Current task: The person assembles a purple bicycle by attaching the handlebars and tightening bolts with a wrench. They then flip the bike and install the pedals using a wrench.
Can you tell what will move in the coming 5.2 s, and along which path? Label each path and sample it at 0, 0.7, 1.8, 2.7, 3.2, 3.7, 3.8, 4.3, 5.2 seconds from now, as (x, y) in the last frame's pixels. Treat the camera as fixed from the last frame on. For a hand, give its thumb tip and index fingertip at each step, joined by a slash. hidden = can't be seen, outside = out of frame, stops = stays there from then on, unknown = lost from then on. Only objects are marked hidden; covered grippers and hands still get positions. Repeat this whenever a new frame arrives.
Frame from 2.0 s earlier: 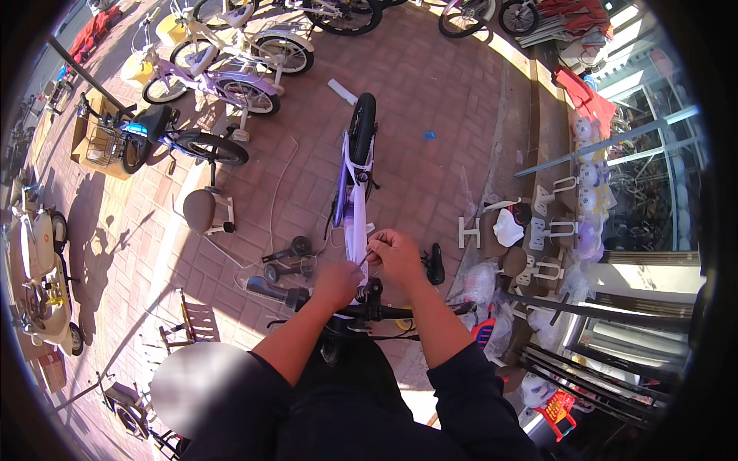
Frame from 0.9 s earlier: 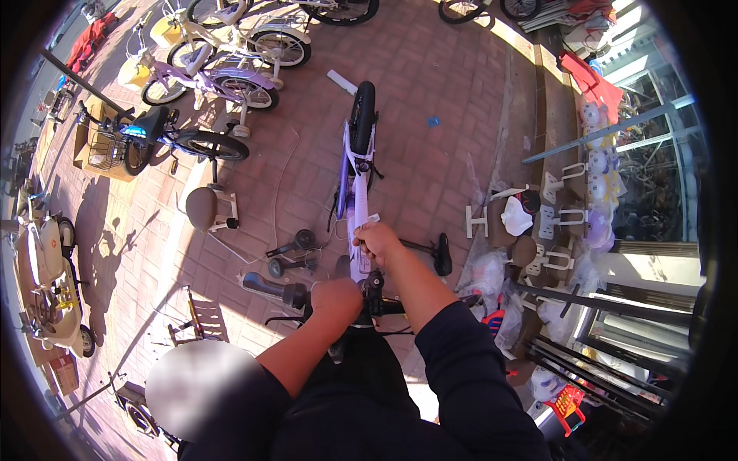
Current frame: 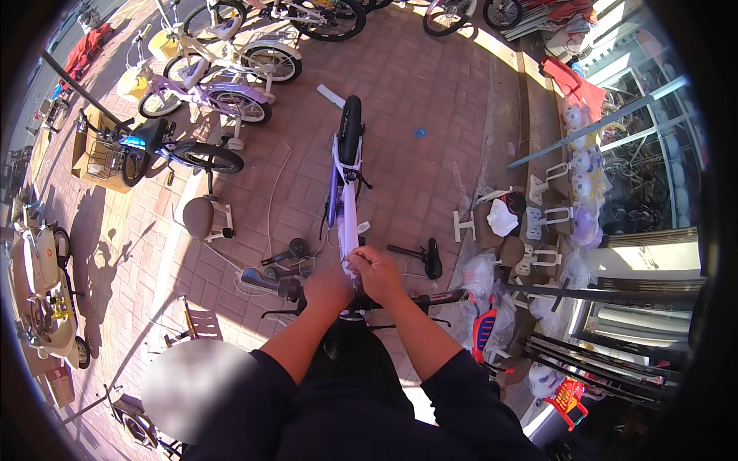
purple bicycle: (347, 219) (347, 219) (347, 219) (347, 219) (353, 219) (343, 219) (340, 219) (348, 223) (334, 230)
metal hex key tool: (348, 264) (353, 253) (348, 260) hidden hidden hidden hidden hidden (345, 324)
left hand: (349, 278)/(337, 279) (352, 275)/(347, 277) (372, 283)/(353, 294) (371, 289)/(356, 300) (279, 264)/(264, 266) (244, 266)/(241, 268) (247, 266)/(242, 267) (299, 300)/(297, 266) (331, 336)/(337, 339)
right hand: (353, 256)/(349, 258) (354, 226)/(351, 236) (343, 245)/(343, 255) (348, 237)/(347, 247) (438, 248)/(446, 250) (443, 265)/(445, 277) (440, 267)/(449, 275) (404, 317)/(413, 290) (350, 293)/(344, 308)

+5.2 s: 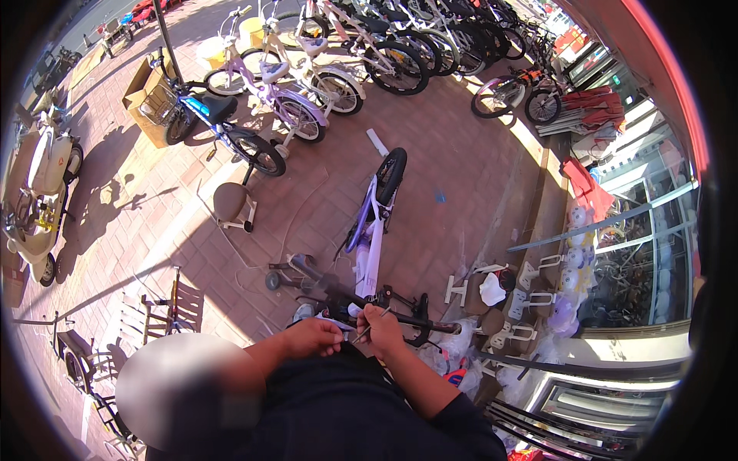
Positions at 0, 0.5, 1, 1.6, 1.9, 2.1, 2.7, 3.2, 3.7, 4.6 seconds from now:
metal hex key tool: (355, 330) (347, 330) (346, 326) (347, 303) (348, 304) (344, 306) (334, 312) hidden hidden (416, 335)
left hand: (341, 336)/(344, 341) (335, 332)/(336, 329) (337, 329)/(333, 328) (337, 305)/(342, 295) (339, 305)/(343, 296) (339, 304)/(343, 295) (337, 307)/(342, 300) (338, 321)/(338, 326) (397, 345)/(404, 323) (405, 349)/(411, 322)
right hand: (368, 304)/(358, 317) (365, 321)/(359, 329) (357, 327)/(353, 322) (349, 293)/(350, 290) (349, 294)/(352, 293) (348, 295)/(352, 294) (339, 292)/(336, 306) (431, 326)/(436, 328) (430, 337)/(432, 335) (419, 335)/(421, 342)

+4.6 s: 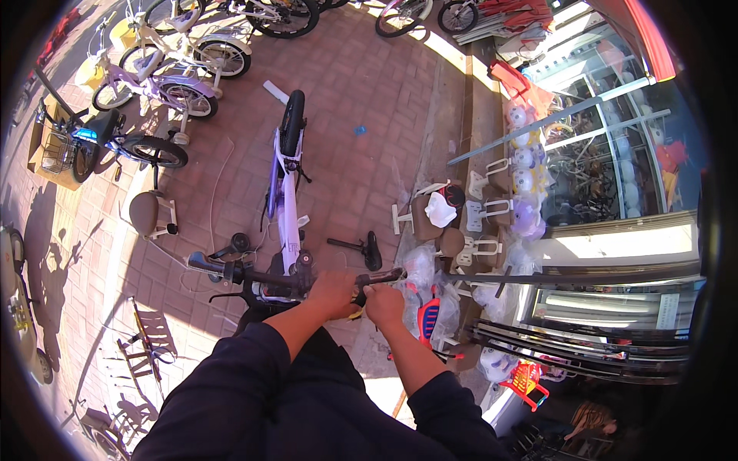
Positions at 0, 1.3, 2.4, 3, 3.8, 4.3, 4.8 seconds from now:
purple bicycle: (286, 207) (276, 208) (299, 201) (286, 198) (299, 192) (295, 218) (292, 217)
left hand: (356, 308)/(352, 277) (199, 244)/(190, 249) (273, 291)/(274, 285) (267, 307)/(265, 303) (278, 277)/(277, 271) (276, 307)/(273, 302) (277, 317)/(276, 312)
right hand: (366, 288)/(372, 294) (393, 262)/(393, 263) (323, 287)/(322, 279) (310, 300)/(311, 296) (325, 276)/(325, 270) (323, 306)/(322, 302) (318, 309)/(320, 308)

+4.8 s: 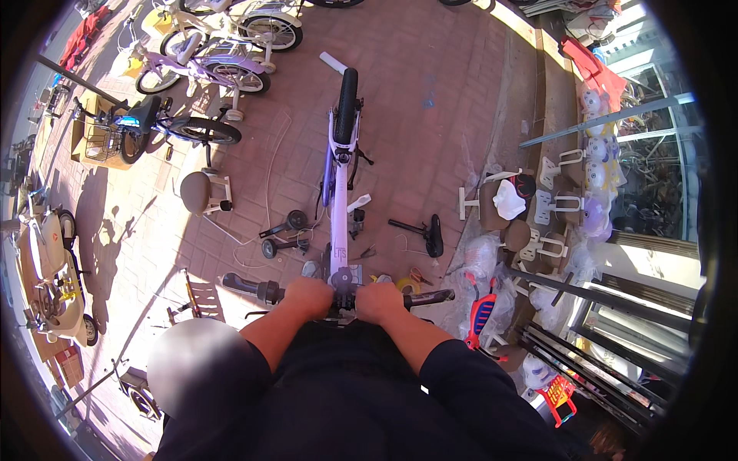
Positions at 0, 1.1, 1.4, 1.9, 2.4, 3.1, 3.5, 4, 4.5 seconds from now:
purple bicycle: (339, 207) (348, 241) (340, 253) (338, 242) (331, 233) (267, 255) (234, 293) (236, 273) (228, 254)
metal hex key tool: hidden hidden (370, 212) (402, 230) (434, 248) (311, 261) (237, 348) hidden hidden
left hand: (319, 308)/(319, 301) (336, 189)/(337, 171) (334, 300)/(319, 284) (334, 290)/(322, 278) (315, 266)/(304, 255) (235, 291)/(223, 279) (215, 318)/(204, 317) (209, 273)/(207, 262) (195, 298)/(190, 282)
right hand: (363, 302)/(366, 300) (354, 235)/(392, 202) (350, 228)/(377, 209) (427, 238)/(461, 235) (418, 250)/(442, 241) (306, 272)/(344, 259) (253, 355)/(256, 341) (213, 379)/(204, 360) (279, 210)/(281, 217)

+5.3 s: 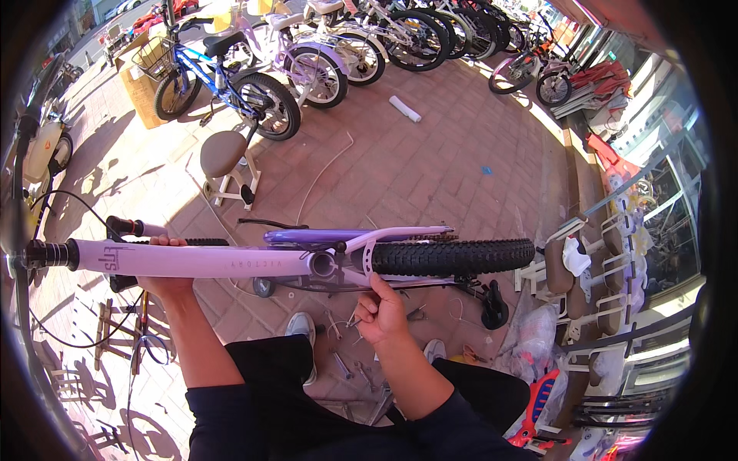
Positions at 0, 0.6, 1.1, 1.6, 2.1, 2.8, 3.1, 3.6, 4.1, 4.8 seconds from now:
purple bicycle: (271, 263) (303, 252) (302, 247) (328, 272) (328, 272) (321, 261) (339, 261) (334, 253) (317, 272) (308, 358)
black bicycle pedal: hidden hidden hidden hidden hidden hidden hidden hidden (411, 282) (442, 261)
black bicycle pedal: hidden hidden hidden hidden hidden hidden hidden hidden (409, 286) (433, 268)
clear plastic wrapper: hidden hidden hidden hidden hidden hidden hidden hidden (410, 284) (433, 273)
left hand: (141, 246)/(156, 242) (203, 208)/(219, 196) (198, 221)/(222, 212) (390, 326)/(377, 301) (395, 372)/(380, 345) (366, 259)/(355, 246) (338, 240)/(329, 231) (394, 277)/(382, 263) (391, 306)/(379, 303) (435, 286)/(414, 238)
right hand: (376, 274)/(373, 279) (405, 288)/(390, 294) (406, 312)/(401, 321) (393, 360)/(391, 365) (373, 354)/(373, 360) (382, 366)/(381, 367) (376, 363)/(377, 368) (436, 260)/(426, 262) (404, 267)/(414, 263) (477, 254)/(442, 217)

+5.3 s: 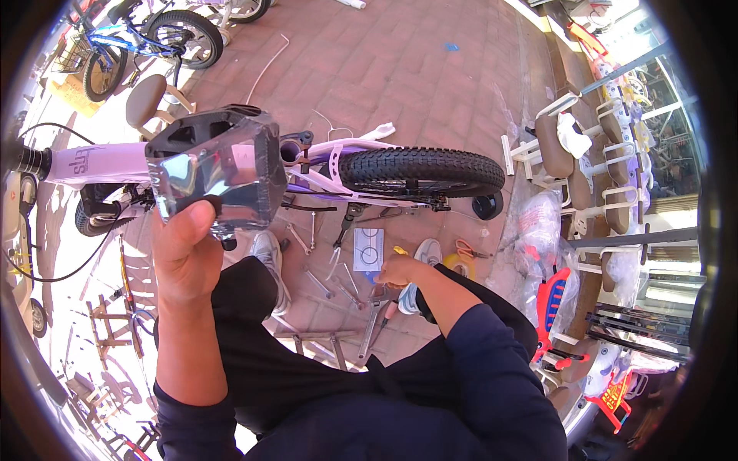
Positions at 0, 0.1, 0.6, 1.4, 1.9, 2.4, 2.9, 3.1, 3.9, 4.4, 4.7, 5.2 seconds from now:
black bicycle pedal: (217, 167) (196, 167) (236, 162) (273, 162) (333, 193) (365, 256) (392, 311) (361, 260) (381, 254) (372, 310) (358, 292) (363, 295)
black bicycle pedal: (213, 182) (193, 180) (233, 174) (262, 179) (317, 209) (349, 267) (352, 312) (325, 282) (342, 298) hidden hidden hidden
clear plastic wrapper: (217, 184) (194, 185) (222, 199) (246, 194) (307, 232) (337, 239) (424, 260) (474, 271) (347, 367) stops
silver open-end wrench: (378, 295) (372, 294) (348, 291) (565, 296) (431, 204) (437, 206) (598, 201) (540, 212) (430, 222) (423, 269) (436, 255) (372, 282)
left hand: (195, 211)/(210, 153) (169, 206)/(174, 157) (229, 195)/(230, 157) (276, 181)/(261, 157) (291, 196)/(323, 171) (324, 247)/(362, 208) (354, 298)/(393, 248) (320, 255)/(344, 212) (355, 249)/(345, 202) (364, 323)/(349, 274) (355, 306)/(317, 237) (365, 302)/(360, 283)
right hand: (373, 282)/(385, 283) (369, 302)/(379, 299) (350, 309)/(353, 311) (487, 328)/(466, 303) (377, 237)/(394, 210) (434, 213)/(401, 220) (556, 193)/(527, 208) (514, 231)/(517, 221) (402, 238)/(400, 248) (409, 283)/(394, 290) (417, 269)/(406, 278) (354, 304)/(373, 288)

